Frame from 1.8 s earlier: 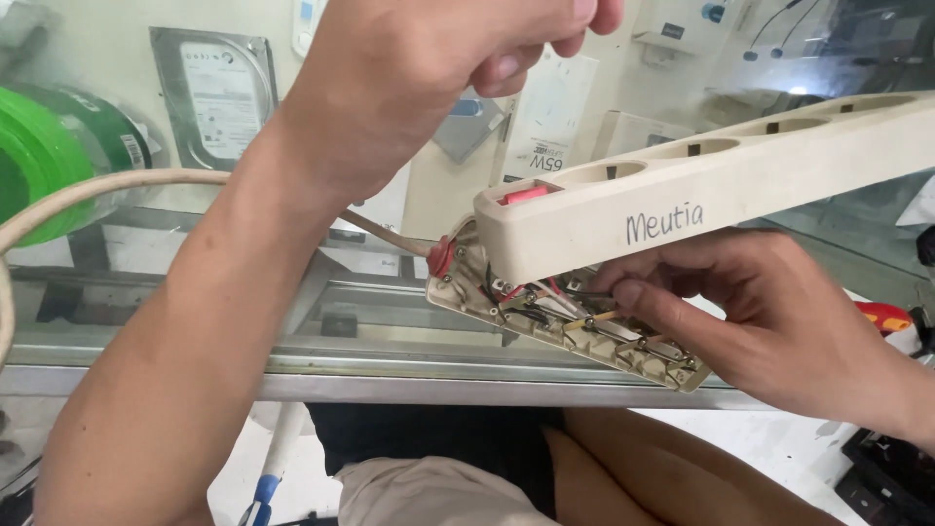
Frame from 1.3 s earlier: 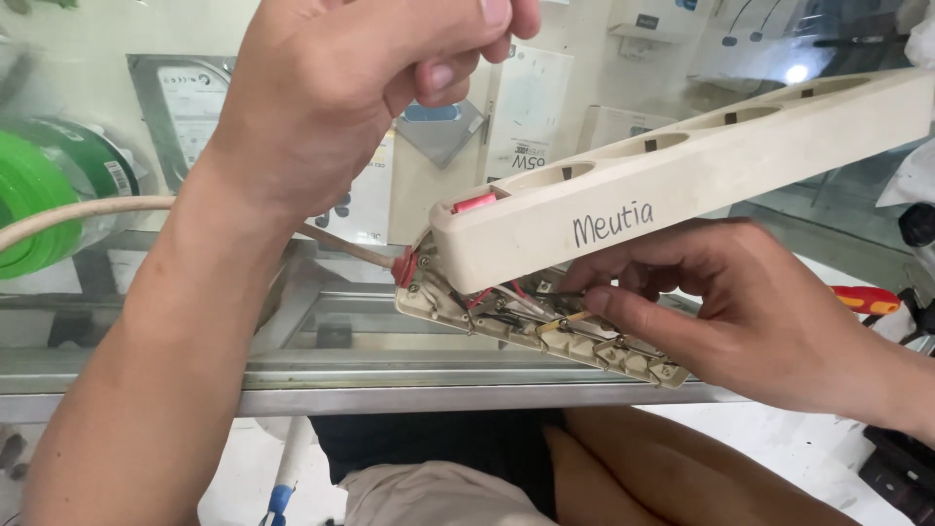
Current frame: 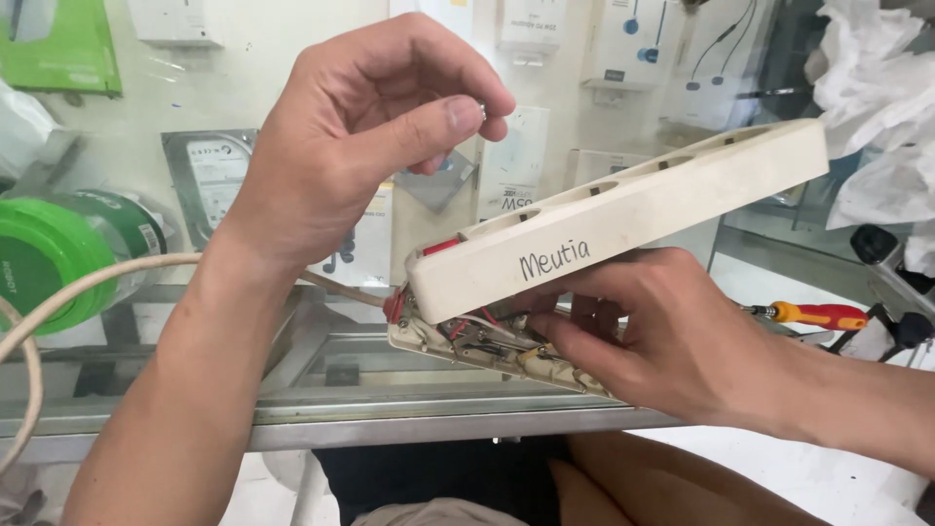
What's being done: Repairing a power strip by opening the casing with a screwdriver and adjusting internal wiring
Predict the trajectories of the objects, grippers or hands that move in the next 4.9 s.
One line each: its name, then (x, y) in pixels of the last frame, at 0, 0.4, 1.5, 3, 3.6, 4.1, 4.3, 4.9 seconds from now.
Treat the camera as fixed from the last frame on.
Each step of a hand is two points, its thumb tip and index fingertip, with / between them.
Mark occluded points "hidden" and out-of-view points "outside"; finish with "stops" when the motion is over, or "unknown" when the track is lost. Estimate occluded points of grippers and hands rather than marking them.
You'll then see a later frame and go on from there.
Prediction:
power strip base with wiring: (511, 345) (512, 348) (545, 351) stops
small screw: (482, 111) (484, 113) (484, 139) hidden hidden hidden hidden hidden
left hand: (482, 111)/(498, 111) (484, 114)/(496, 110) (490, 120)/(498, 115) (512, 147)/(517, 137) (513, 134)/(495, 126) (468, 139)/(491, 97) (435, 83)/(457, 60) outside
right hand: (543, 320)/(504, 306) (544, 327)/(510, 309) (733, 356)/(747, 296) (689, 387)/(677, 358) (690, 395)/(682, 360) (712, 401)/(705, 374) (752, 389)/(746, 368) outside

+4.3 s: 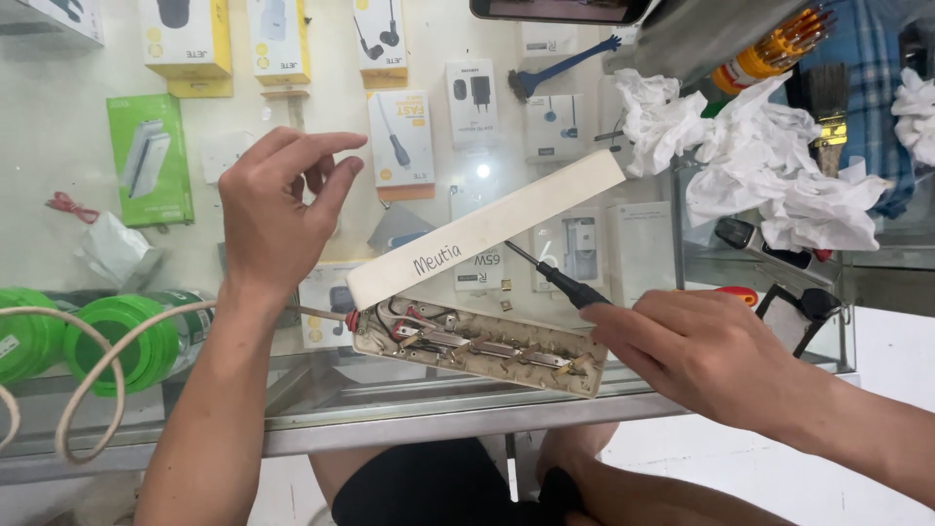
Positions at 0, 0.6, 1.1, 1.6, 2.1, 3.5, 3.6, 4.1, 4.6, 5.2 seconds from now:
smartphone playing a video: (558, 9) outside outside outside outside outside outside outside stops
left hand: (357, 163)/(362, 148) (487, 37)/outside (487, 35)/outside (487, 10)/outside (486, 8)/outside (464, 34)/outside (463, 33)/outside (333, 49)/outside (276, 110)/(295, 93) (317, 122)/(306, 145)
right hand: (606, 335)/(594, 318) (606, 3)/outside outside outside outside outside outside (662, 80)/outside (649, 326)/(652, 275) (575, 378)/(575, 354)

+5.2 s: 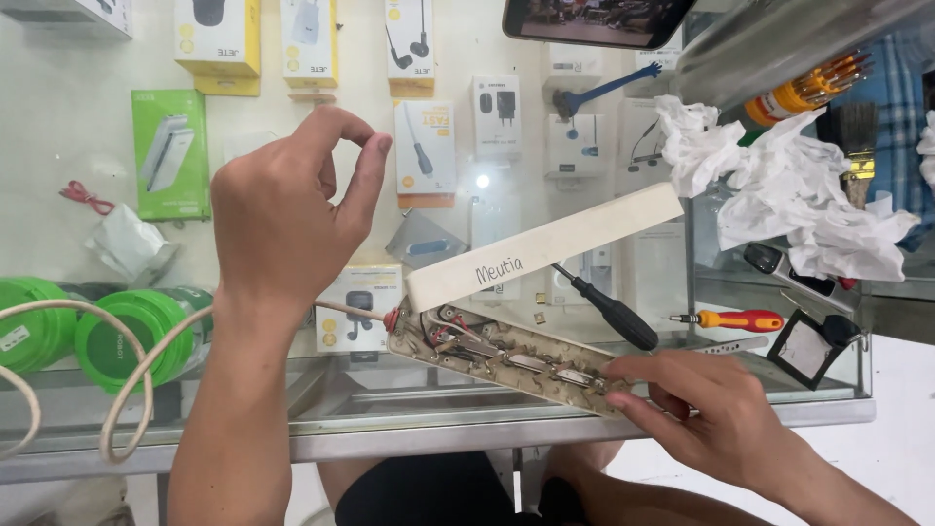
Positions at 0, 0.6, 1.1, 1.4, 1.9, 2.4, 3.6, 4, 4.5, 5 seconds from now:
black screwdriver: (609, 310) (609, 310) (609, 310) (609, 310) (609, 310) (609, 310) (609, 310) (609, 310) (609, 310) (589, 313)
small brass contact clip: (541, 298) (541, 298) (541, 298) (541, 298) (548, 310) (556, 310) (619, 347) (615, 352) hidden hidden
left hand: (377, 135)/(364, 158) (409, 162)/(395, 179) (423, 167)/(403, 184) (416, 162)/(400, 179) (413, 156)/(393, 178) (431, 177)/(412, 178) (511, 320)/(475, 336) (498, 311)/(479, 333) (493, 314)/(474, 337) (497, 306)/(480, 328)
right hand: (613, 399)/(613, 375) (606, 361)/(608, 350) (563, 313)/(564, 301) (555, 303)/(555, 294) (563, 310)/(558, 314) (567, 310)/(552, 311) (624, 358)/(616, 338) (617, 362)/(616, 351) (608, 356)/(611, 340) (610, 349)/(596, 333)

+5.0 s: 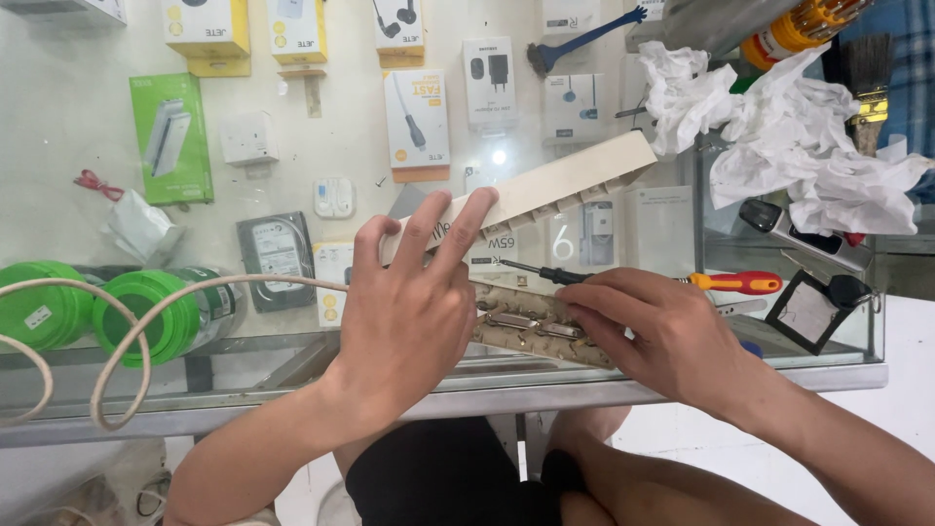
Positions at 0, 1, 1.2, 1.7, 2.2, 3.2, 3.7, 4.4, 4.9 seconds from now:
white power strip cover marked Meutia: (514, 197) (512, 203) (513, 204) (524, 212) (528, 217) (526, 222) (481, 249) (415, 258) (503, 229)
black screwdriver: (570, 278) (590, 269) stops
left hand: (460, 271)/(444, 293) (442, 266)/(442, 287) (445, 271)/(443, 296) (456, 280)/(439, 299) (448, 284)/(435, 299) (466, 301)/(447, 310) (452, 293)/(449, 313) (435, 268)/(439, 290) (401, 290)/(401, 308)
right hand: (577, 312)/(563, 295) (567, 302)/(558, 303) (579, 298)/(563, 302) (574, 315)/(558, 302) (566, 318)/(560, 308) (565, 289)/(565, 294) (551, 284)/(556, 272) (498, 269)/(534, 238) (547, 213)/(567, 200)

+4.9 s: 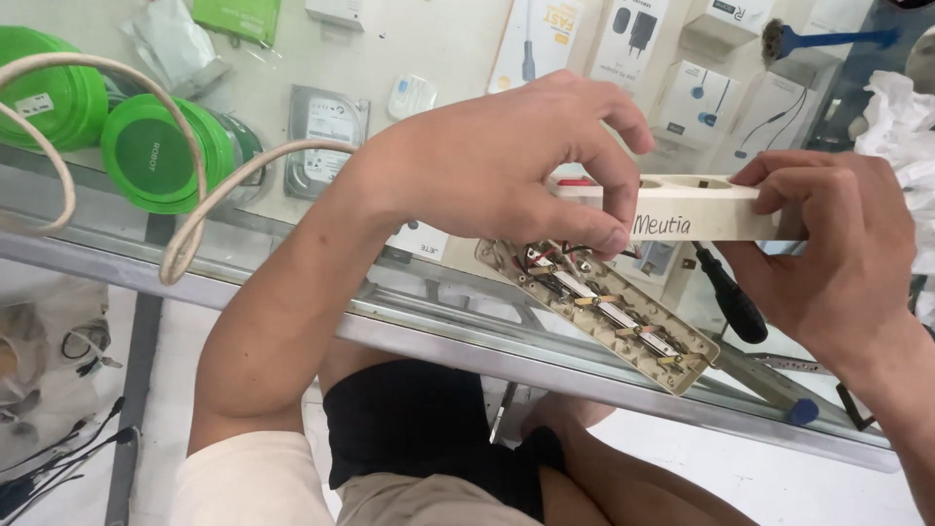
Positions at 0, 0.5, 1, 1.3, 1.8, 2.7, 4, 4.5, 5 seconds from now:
white power strip cover marked Meutia: (694, 209) (635, 177) (647, 165) (667, 152) (667, 152) (667, 152) (664, 161) (624, 194) (610, 212)
power strip base with wiring: (600, 307) (600, 307) (600, 307) (600, 307) (584, 290) (620, 271) (583, 299) (546, 307) (552, 309)
left hand: (620, 242)/(603, 261) (559, 215)/(541, 222) (570, 198)/(549, 227) (572, 187)/(549, 216) (576, 178)/(562, 200) (587, 162)/(551, 186) (563, 173)/(551, 207) (514, 220)/(484, 259) (535, 233)/(497, 257)
right hand: (722, 208)/(777, 203) (683, 165)/(713, 155) (650, 182)/(703, 146) (673, 267)/(651, 230) (593, 327)/(623, 263) (620, 332)/(658, 243) (599, 334)/(637, 271) (564, 341)/(595, 302) (601, 402)/(636, 360)

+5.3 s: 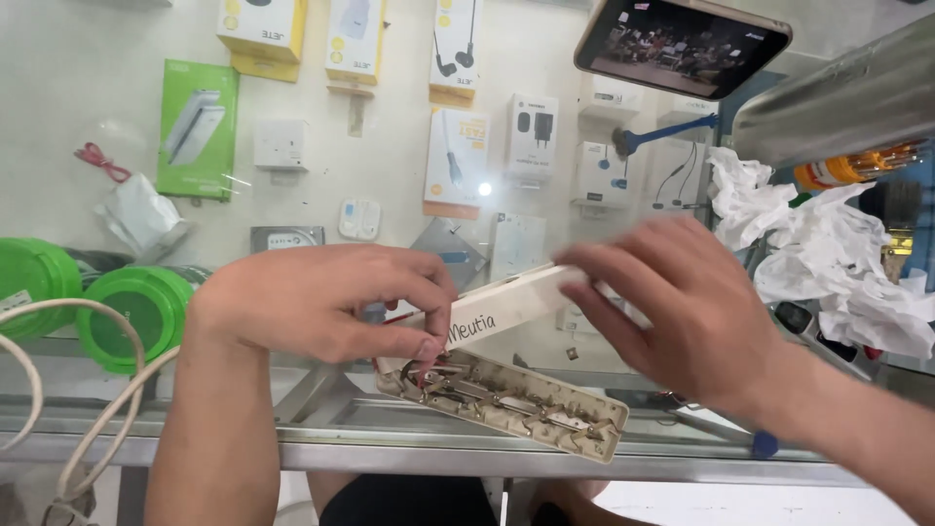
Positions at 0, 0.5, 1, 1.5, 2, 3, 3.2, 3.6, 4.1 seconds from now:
power strip base with wiring: (504, 405) (504, 405) (504, 405) (542, 424) (506, 404) stops
left hand: (438, 352)/(427, 367) (427, 341)/(420, 364) (466, 351)/(454, 361) (457, 370)/(468, 420) (439, 365)/(458, 381) (429, 378)/(459, 381) (429, 372)/(454, 380) (427, 374)/(452, 382) (446, 369)/(464, 384)
right hand: (560, 298)/(564, 261) (448, 216)/(456, 230) (571, 327)/(567, 331) (560, 386)/(549, 388) (563, 385)/(553, 387) (562, 396)/(551, 393) (555, 397)/(548, 393) (529, 378)/(512, 376) (510, 375)/(498, 373)

